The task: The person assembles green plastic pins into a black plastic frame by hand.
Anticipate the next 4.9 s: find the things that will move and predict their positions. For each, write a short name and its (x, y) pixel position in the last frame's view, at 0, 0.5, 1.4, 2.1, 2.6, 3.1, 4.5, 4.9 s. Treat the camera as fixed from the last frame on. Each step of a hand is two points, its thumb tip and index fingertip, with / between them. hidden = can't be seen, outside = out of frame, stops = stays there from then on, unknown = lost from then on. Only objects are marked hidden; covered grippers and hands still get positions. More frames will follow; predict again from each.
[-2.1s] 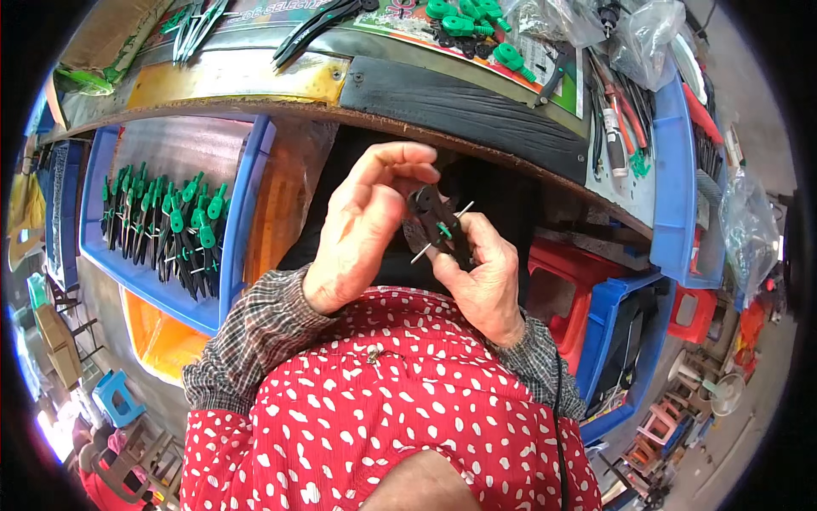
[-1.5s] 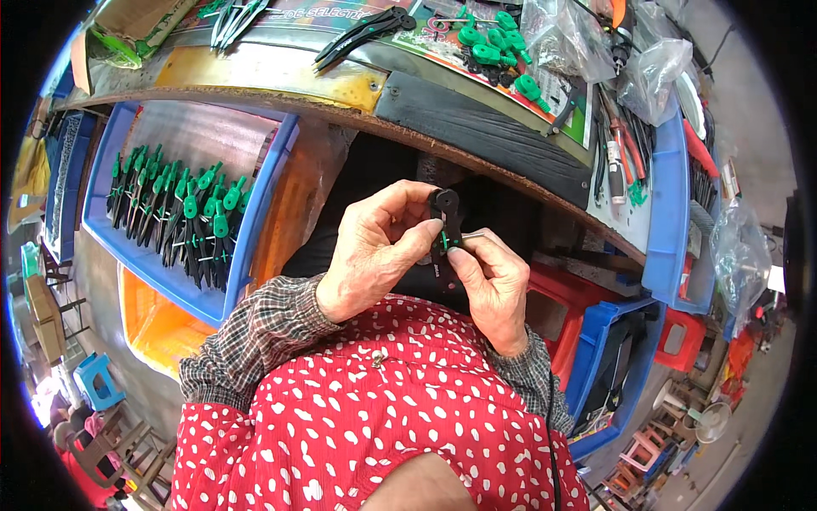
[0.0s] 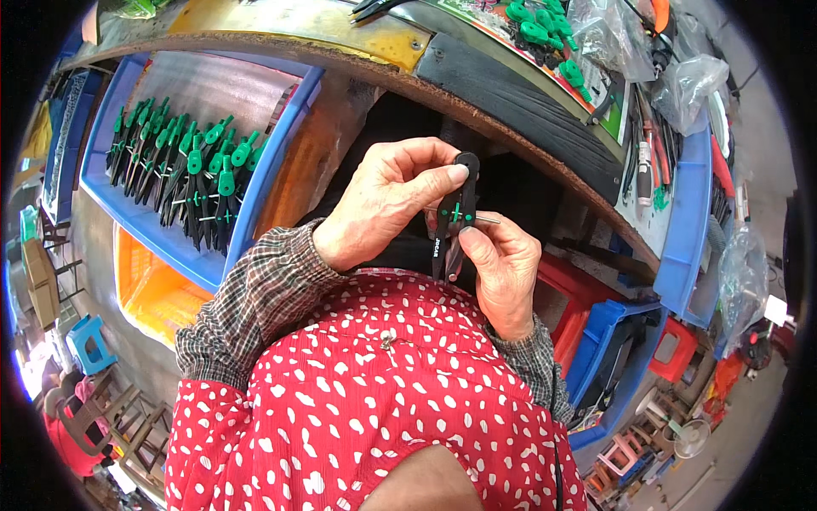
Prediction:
left hand: (461, 174)/(467, 176) (460, 179)/(465, 179) (454, 177)/(459, 180) (452, 180)/(458, 179) (455, 183)/(461, 179) (457, 188)/(464, 186) (463, 199)/(469, 197) (464, 199)/(468, 199)
right hand: (463, 230)/(454, 217) (455, 235)/(451, 216) (448, 227)/(444, 213) (441, 231)/(444, 206) (442, 226)/(442, 210) (444, 219)/(463, 185) (448, 222)/(479, 178) (447, 226)/(471, 185)

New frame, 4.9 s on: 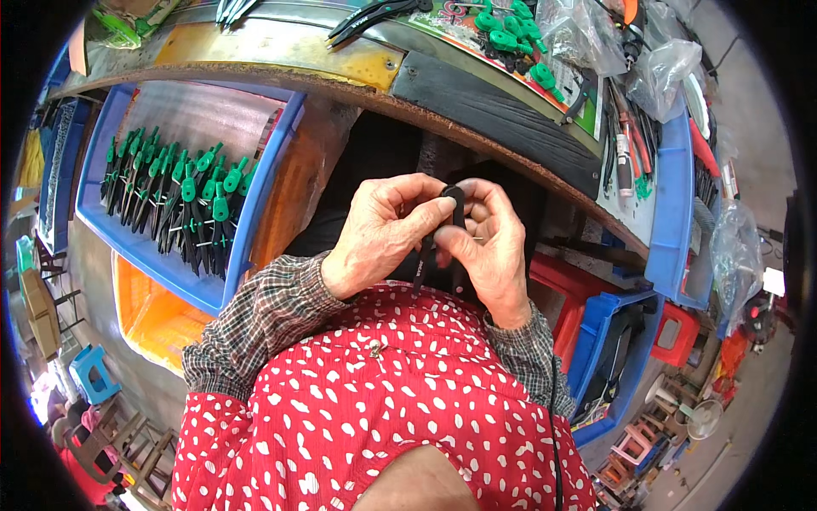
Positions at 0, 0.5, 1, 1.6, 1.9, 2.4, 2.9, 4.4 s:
black drawing compass frame with green adjusting wheel: (448, 224) (460, 223) (462, 210) (471, 208) (471, 208) (472, 201) (475, 206) (479, 196)
left hand: (448, 208)/(453, 208) (439, 236)/(447, 216) (443, 227)/(445, 214) stops
right hand: (434, 236)/(455, 194) (456, 224)/(457, 219) (463, 216)/(464, 202) (456, 221)/(463, 202) (461, 218)/(467, 187) (465, 213)/(469, 193) (467, 211)/(468, 192) (473, 204)/(477, 180)

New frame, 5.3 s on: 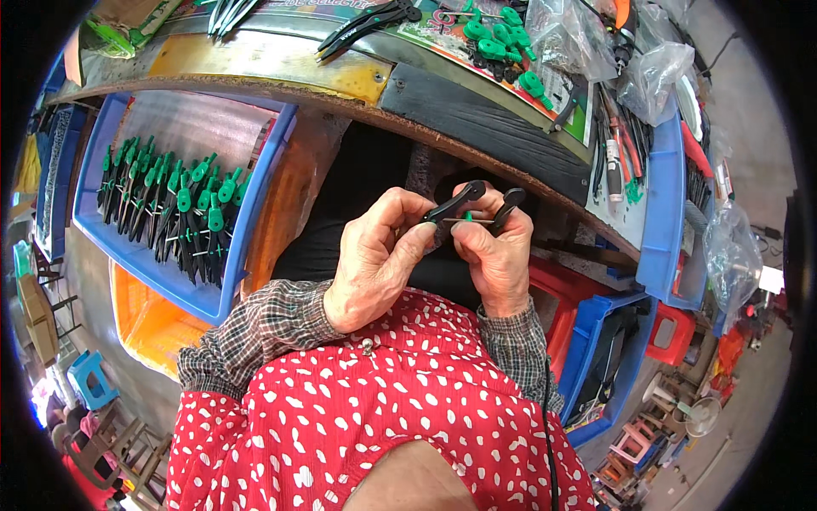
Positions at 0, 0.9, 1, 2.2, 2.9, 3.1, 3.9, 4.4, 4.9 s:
black drawing compass frame with green adjusting wheel: (467, 215) (466, 231) (465, 229) (448, 218) (454, 227) (446, 219) stops
left hand: (430, 228)/(432, 216) (439, 247)/(438, 230) (439, 246)/(436, 228) (430, 229)/(421, 212) unknown
right hand: (461, 221)/(460, 203) (477, 238)/(456, 223) (472, 236)/(455, 220) (453, 229)/(444, 214) (459, 228)/(445, 220) (456, 227)/(443, 218) (459, 229)/(446, 216) stops

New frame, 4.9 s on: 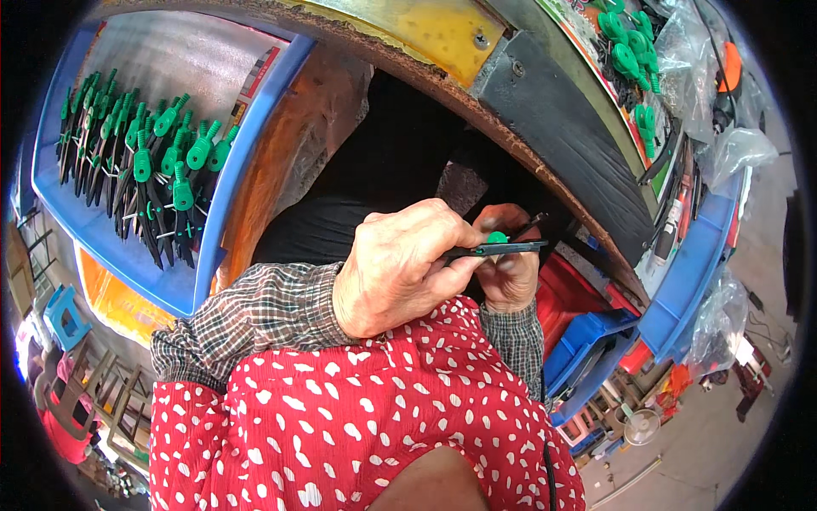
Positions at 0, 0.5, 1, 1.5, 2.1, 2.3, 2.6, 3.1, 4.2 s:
black drawing compass frame with green adjusting wheel: (495, 245) (498, 252) (486, 259) (481, 272) (490, 306) (492, 309) (505, 319) (524, 317) (521, 299)
left hand: (467, 259)/(471, 240) (467, 268)/(471, 250) (477, 281)/(496, 246) (467, 287)/(479, 265) (471, 318)/(488, 302) (474, 326)/(493, 308) (481, 334)/(499, 316) (511, 333)/(511, 310) (509, 312)/(506, 295)
right hand: (500, 257)/(488, 220) (510, 252)/(502, 232) (493, 259)/(495, 246) (506, 276)/(512, 257) (521, 317)/(521, 291) (516, 314)/(529, 292) (528, 325)/(542, 296) (546, 332)/(552, 303) (536, 314)/(542, 291)

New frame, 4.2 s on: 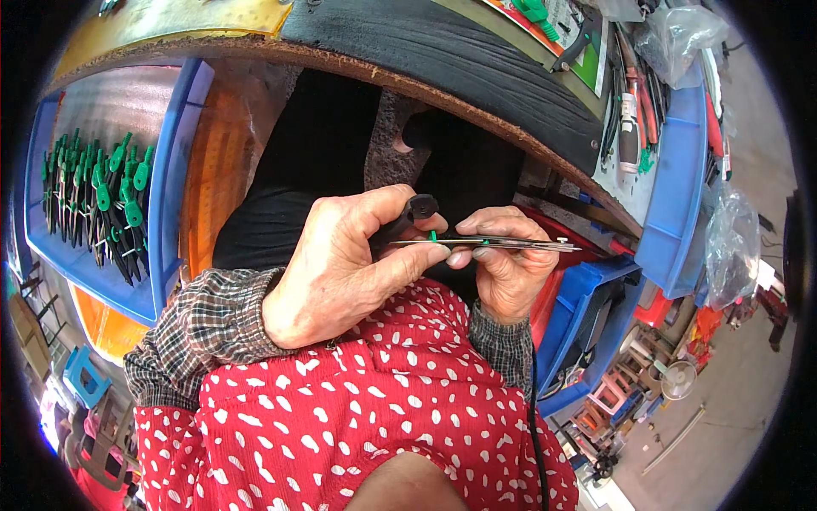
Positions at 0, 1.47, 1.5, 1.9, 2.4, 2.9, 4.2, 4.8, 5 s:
black drawing compass frame with green adjusting wheel: (451, 240) (453, 250) (455, 251) (456, 255) (448, 264) (433, 247) (415, 209) (414, 208) (407, 208)
left hand: (434, 256)/(428, 238) (415, 274)/(434, 248) (412, 273)/(432, 249) (400, 292)/(433, 269) (387, 280)/(423, 270) (395, 263)/(411, 242) (402, 226)/(416, 140) (402, 232)/(427, 116) (404, 223)/(429, 116)
right hand: (478, 256)/(480, 228) (461, 254)/(464, 235) (459, 255)/(463, 236) (455, 262)/(451, 242) (455, 259)/(460, 219) (458, 250)/(445, 230) (368, 281)/(471, 154) (387, 254)/(465, 150) (387, 249)/(454, 156)

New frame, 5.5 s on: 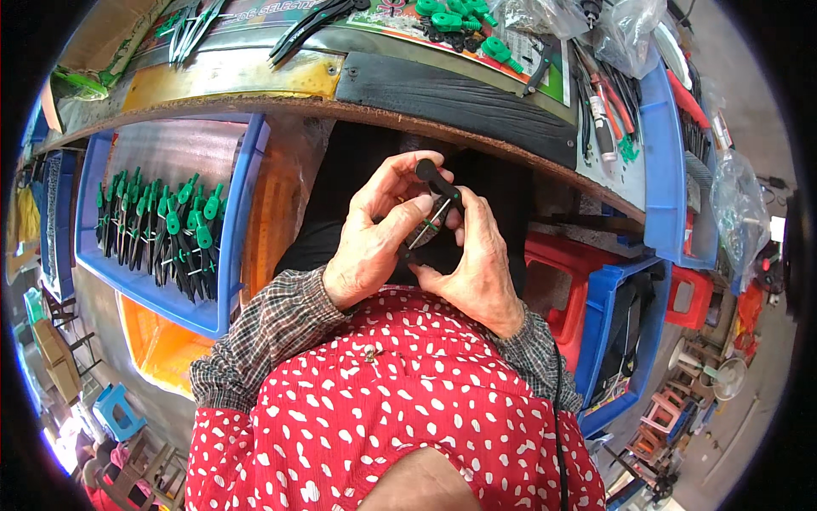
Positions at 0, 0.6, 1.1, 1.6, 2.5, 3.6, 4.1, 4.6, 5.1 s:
black drawing compass frame with green adjusting wheel: (426, 222) (419, 225) (412, 231) (427, 211) (416, 219) (407, 225) stops
left hand: (425, 201)/(434, 160) (407, 179)/(422, 170) (376, 169)/(407, 198) (414, 204)/(413, 192) (410, 188)/(416, 186) (407, 187)/(413, 193) (407, 188)/(414, 192) stops
right hand: (420, 262)/(455, 186) (413, 264)/(441, 193) (410, 257)/(421, 219) (426, 242)/(433, 212) (427, 231)/(424, 233) (408, 229)/(408, 216) (407, 222)/(410, 224) (406, 241)/(414, 234) (401, 229)/(407, 230)

